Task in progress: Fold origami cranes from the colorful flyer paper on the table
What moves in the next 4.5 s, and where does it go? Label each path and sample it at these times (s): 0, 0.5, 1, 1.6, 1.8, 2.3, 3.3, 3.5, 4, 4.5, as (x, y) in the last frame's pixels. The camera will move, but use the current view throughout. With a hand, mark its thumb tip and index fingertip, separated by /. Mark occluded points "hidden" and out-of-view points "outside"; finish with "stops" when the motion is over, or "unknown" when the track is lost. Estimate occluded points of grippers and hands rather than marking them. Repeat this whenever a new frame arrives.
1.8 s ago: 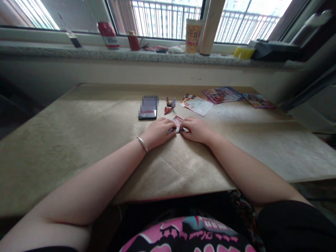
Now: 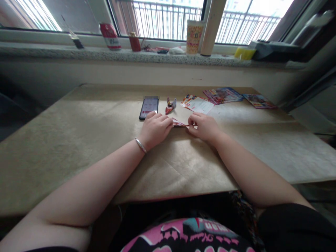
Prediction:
colorful origami flyer paper: (178, 123) (176, 122) (176, 122) (178, 125) (178, 125) (180, 125) (189, 126) (189, 126) (188, 127) (179, 134)
left hand: (173, 125)/(169, 126) (171, 124)/(170, 126) (171, 124)/(170, 128) (173, 129)/(173, 131) (174, 130)/(175, 131) (175, 132)/(175, 132) (171, 131)/(171, 132) (171, 131)/(170, 132) (169, 129)/(170, 129) (175, 135)/(180, 131)
right hand: (191, 126)/(191, 126) (197, 126)/(196, 126) (200, 127)/(198, 126) (182, 130)/(184, 131) (180, 132)/(181, 132) (185, 133)/(186, 134) (200, 131)/(202, 132) (201, 132)/(203, 133) (198, 133)/(201, 134) (188, 137)/(188, 137)

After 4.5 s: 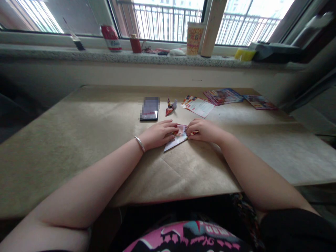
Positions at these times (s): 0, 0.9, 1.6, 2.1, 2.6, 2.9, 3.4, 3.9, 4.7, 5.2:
colorful origami flyer paper: (180, 136) (182, 131) (181, 126) (184, 122) (186, 120) (188, 120) (184, 122) (182, 130) (182, 134) (183, 131)
left hand: (175, 137)/(180, 133) (177, 137)/(180, 128) (174, 134)/(175, 130) (177, 139)/(182, 133) (177, 140)/(181, 134) (177, 139)/(180, 136) (177, 137)/(180, 132) (175, 134)/(178, 130) (179, 149)/(181, 130) (177, 142)/(181, 129)
right hand: (188, 138)/(188, 139) (187, 143)/(183, 126) (191, 130)/(190, 128) (194, 124)/(194, 122) (197, 121)/(194, 120) (199, 123)/(196, 123) (194, 127)/(188, 126) (189, 134)/(184, 132) (190, 140)/(184, 137) (199, 137)/(187, 138)

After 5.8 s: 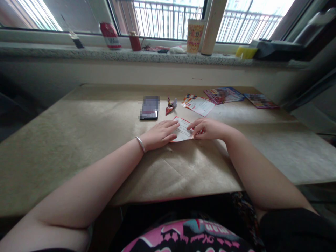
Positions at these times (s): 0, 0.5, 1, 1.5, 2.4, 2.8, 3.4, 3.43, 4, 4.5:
left hand: (177, 135)/(180, 126) (176, 134)/(179, 128) (178, 134)/(176, 116) (179, 138)/(180, 126) (178, 137)/(180, 127) (179, 137)/(181, 127) (172, 128)/(177, 118) (173, 127)/(177, 118) (174, 124)/(174, 117) (175, 122)/(175, 121)
right hand: (194, 137)/(191, 140) (195, 137)/(194, 139) (190, 130)/(194, 133) (189, 129)/(191, 129) (186, 128)/(186, 124) (187, 128)/(187, 126) (183, 127)/(186, 126) (183, 127)/(186, 126) (178, 125)/(182, 124) (178, 127)/(180, 125)

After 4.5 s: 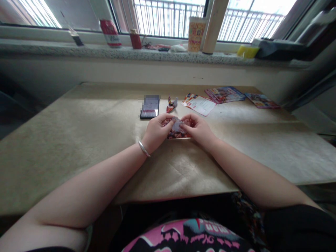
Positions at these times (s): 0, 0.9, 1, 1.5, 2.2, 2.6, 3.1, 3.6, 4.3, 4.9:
colorful origami flyer paper: (177, 129) (177, 129) (177, 129) (180, 129) (182, 131) (183, 131) (186, 127) stops
left hand: (176, 121)/(177, 120) (178, 121)/(172, 118) (178, 121)/(173, 117) (175, 125)/(178, 117) (176, 128)/(179, 125) (181, 128)/(181, 126) (183, 136)/(186, 129) (183, 138)/(186, 129) stops
right hand: (179, 126)/(181, 124) (181, 124)/(182, 125) (180, 125)/(182, 125) (184, 123)/(185, 124) (187, 126)/(187, 126) (187, 125)/(187, 126) (190, 121)/(190, 122) (189, 121)/(186, 119) (187, 124)/(185, 118) (187, 123)/(184, 119)

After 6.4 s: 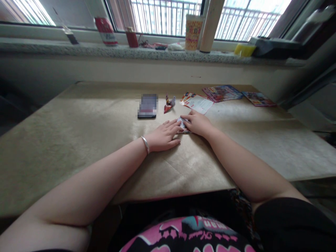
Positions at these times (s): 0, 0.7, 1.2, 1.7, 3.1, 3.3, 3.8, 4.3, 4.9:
colorful origami flyer paper: (183, 126) (182, 125) (182, 124) (177, 117) (182, 120) (182, 120) (182, 120) (183, 120) (179, 116)
left hand: (180, 141)/(184, 130) (178, 141)/(184, 135) (178, 142)/(183, 136) (176, 135)/(180, 127) (175, 135)/(180, 128) (175, 134)/(180, 128) (175, 135)/(180, 128) (177, 137)/(181, 128) (178, 136)/(182, 128)
right hand: (183, 122)/(181, 117) (184, 122)/(181, 117) (187, 131)/(184, 134) (185, 126)/(181, 127) (199, 126)/(195, 127) (203, 126)/(198, 127) (209, 126)/(203, 127) (198, 120)/(193, 120) (187, 128)/(185, 129)

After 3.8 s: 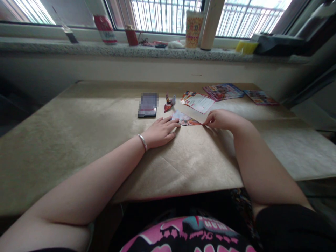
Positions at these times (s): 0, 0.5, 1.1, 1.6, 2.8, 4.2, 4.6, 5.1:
left hand: (175, 134)/(180, 127) (177, 136)/(182, 127) (178, 136)/(183, 127) (175, 132)/(180, 125) (168, 126)/(169, 119) (164, 122)/(163, 117) (167, 122)/(161, 116) (164, 124)/(161, 121)
right hand: (210, 125)/(204, 126) (198, 119)/(194, 120) (188, 127)/(185, 128) (189, 128)/(185, 129) (188, 128)/(185, 129) (189, 128)/(185, 129) (190, 128)/(186, 129) (192, 127)/(188, 129)

